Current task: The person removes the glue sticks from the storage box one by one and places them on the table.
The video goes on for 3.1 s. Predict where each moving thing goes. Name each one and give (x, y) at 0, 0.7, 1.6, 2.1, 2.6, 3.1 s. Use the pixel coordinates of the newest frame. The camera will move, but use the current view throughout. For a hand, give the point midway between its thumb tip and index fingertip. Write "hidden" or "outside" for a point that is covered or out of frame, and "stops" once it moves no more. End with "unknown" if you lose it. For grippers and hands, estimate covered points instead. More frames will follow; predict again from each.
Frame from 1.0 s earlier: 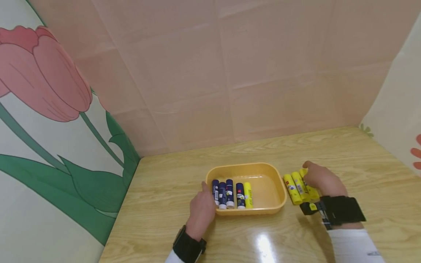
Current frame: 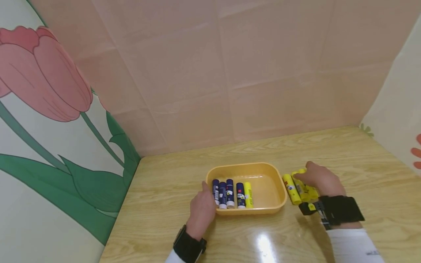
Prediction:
right hand: (313, 173) (309, 176) (310, 175) (311, 173) (311, 169) (302, 164)

